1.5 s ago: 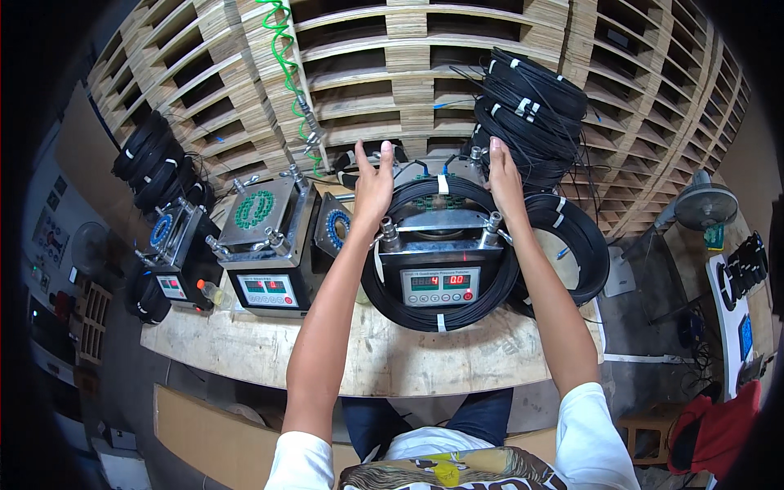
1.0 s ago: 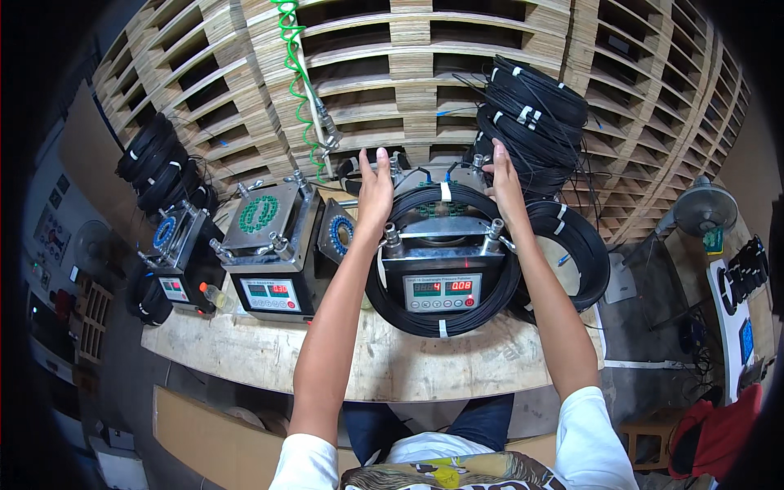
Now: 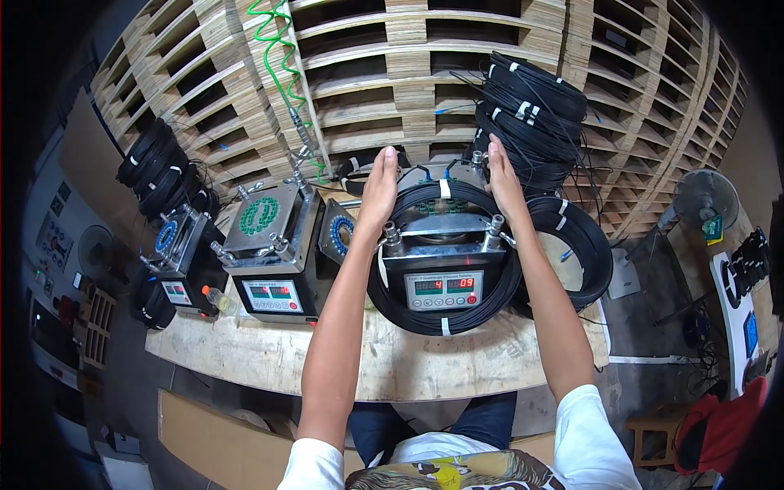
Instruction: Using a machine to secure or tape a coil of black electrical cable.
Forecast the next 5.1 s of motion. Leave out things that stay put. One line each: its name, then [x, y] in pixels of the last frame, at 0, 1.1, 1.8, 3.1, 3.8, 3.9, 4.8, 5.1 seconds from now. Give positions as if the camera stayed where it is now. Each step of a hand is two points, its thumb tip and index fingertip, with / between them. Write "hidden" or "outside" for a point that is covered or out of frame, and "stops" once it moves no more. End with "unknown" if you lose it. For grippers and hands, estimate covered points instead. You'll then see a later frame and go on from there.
left hand: [390, 149]/[386, 148] [371, 150]/[374, 158] [376, 149]/[382, 156] [377, 152]/[388, 161] [387, 155]/[390, 163] [382, 155]/[386, 164] [385, 158]/[381, 166] [392, 156]/[386, 159]

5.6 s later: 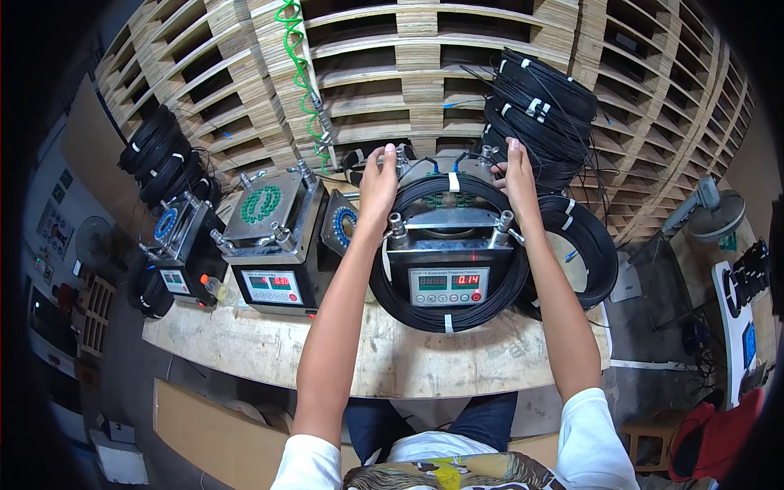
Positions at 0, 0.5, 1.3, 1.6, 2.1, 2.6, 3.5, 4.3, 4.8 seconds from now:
right hand: [515, 140]/[505, 140] [507, 141]/[499, 143] [508, 142]/[500, 141] [508, 144]/[505, 142] [509, 145]/[503, 142] [504, 145]/[503, 139] stops

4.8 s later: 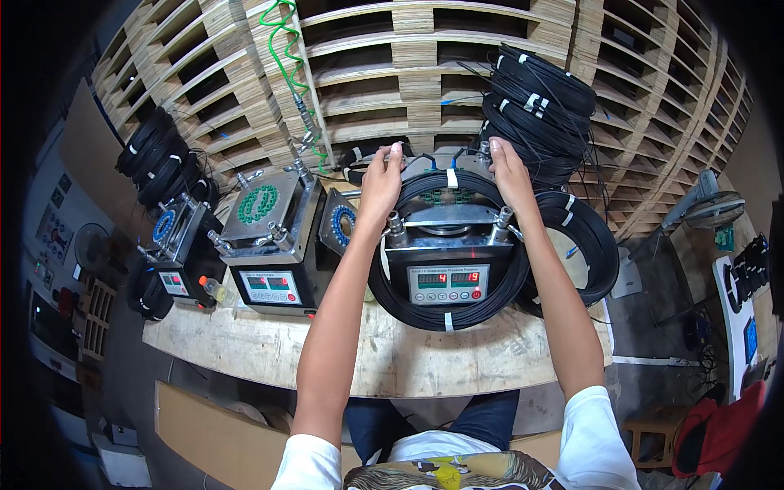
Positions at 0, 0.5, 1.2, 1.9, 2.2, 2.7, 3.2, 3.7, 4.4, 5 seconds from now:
left hand: [397, 143]/[395, 151] [395, 144]/[397, 156] [397, 147]/[398, 159] [396, 141]/[396, 145] [385, 145]/[387, 153] [397, 145]/[388, 146] [392, 143]/[383, 145] [388, 144]/[382, 153] [382, 141]/[382, 148] [388, 139]/[375, 140]

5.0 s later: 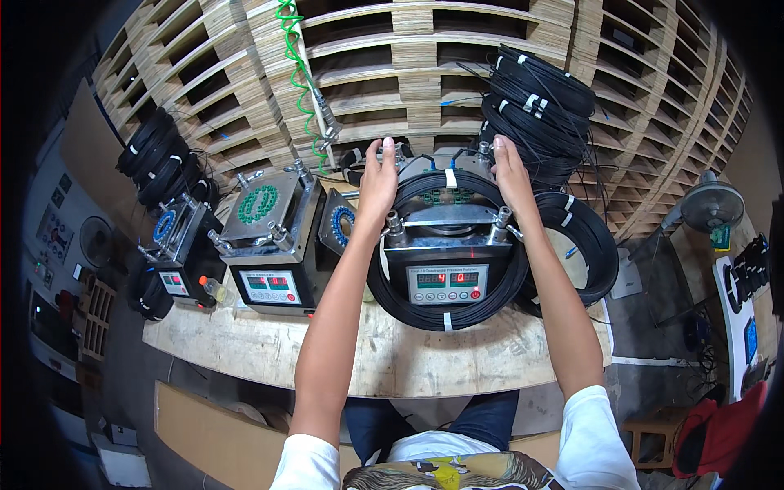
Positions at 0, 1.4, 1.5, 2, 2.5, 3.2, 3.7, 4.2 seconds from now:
left hand: [389, 140]/[376, 141] [381, 137]/[379, 139] [382, 136]/[380, 142] [382, 136]/[381, 137] [375, 137]/[378, 146] [382, 140]/[376, 143] [385, 141]/[379, 143] [396, 139]/[394, 137]

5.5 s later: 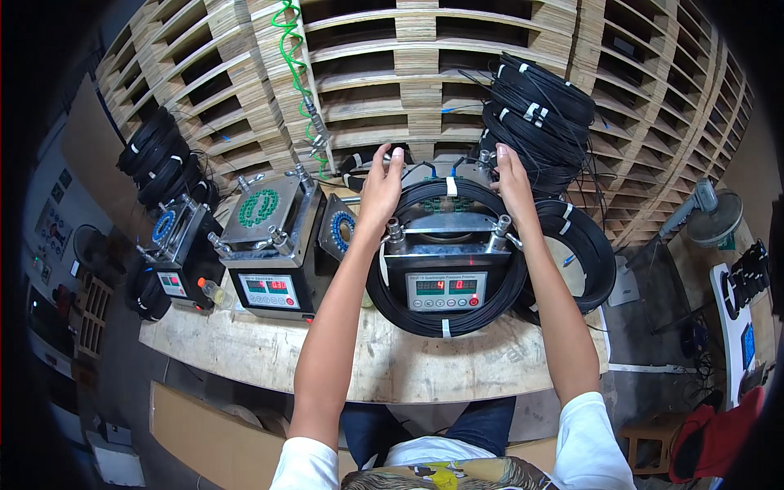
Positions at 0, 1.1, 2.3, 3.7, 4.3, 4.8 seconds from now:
left hand: [397, 149]/[386, 148] [397, 151]/[385, 150] [394, 152]/[393, 160] [394, 159]/[385, 159] [387, 148]/[396, 156] [398, 137]/[426, 160]
right hand: [501, 147]/[495, 146] [496, 150]/[492, 149] [483, 145]/[488, 164] [499, 131]/[486, 142] [496, 173]/[491, 171] [495, 176]/[491, 171]

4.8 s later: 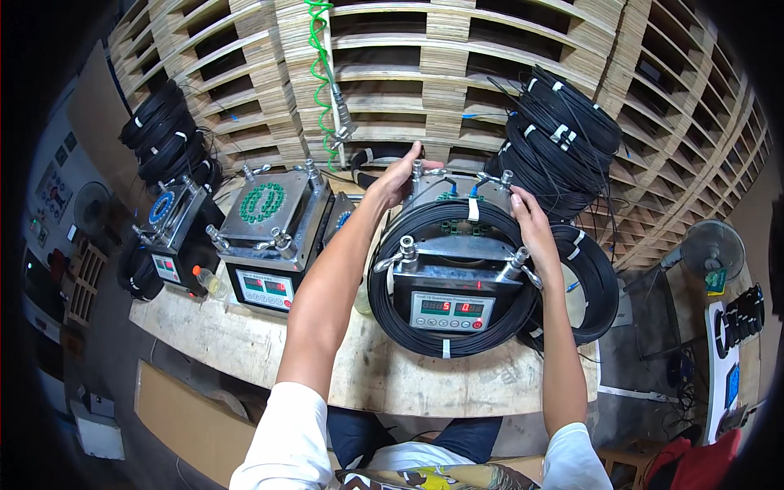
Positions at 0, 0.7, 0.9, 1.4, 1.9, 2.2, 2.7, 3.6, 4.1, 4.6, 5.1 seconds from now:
blue cable connector: [453, 190] [453, 190] [453, 190] [453, 190] [453, 190] [453, 190] [453, 190] [453, 190] [453, 186] [452, 183] [441, 169]
blue cable connector: [474, 191] [474, 191] [474, 191] [474, 191] [474, 191] [474, 191] [474, 191] [476, 189] [477, 188] [485, 186] [495, 173]
left hand: [416, 140]/[442, 166] [395, 268]/[382, 257] [392, 259]/[384, 258] [397, 261]/[391, 262] [437, 257]/[422, 248] [413, 250]/[390, 211] [420, 254]/[393, 208] [410, 223]/[399, 193] [449, 193]/[442, 185] [444, 189]/[444, 181] [436, 174]/[436, 163]
right hand: [515, 197]/[510, 190] [546, 233]/[548, 219] [547, 250]/[547, 235] [535, 263]/[537, 258] [525, 267]/[529, 279] [534, 271]/[555, 261] [489, 280]/[503, 272] [473, 191]/[469, 186] [475, 192]/[480, 186] [481, 189]/[487, 185] [503, 177]/[502, 169]

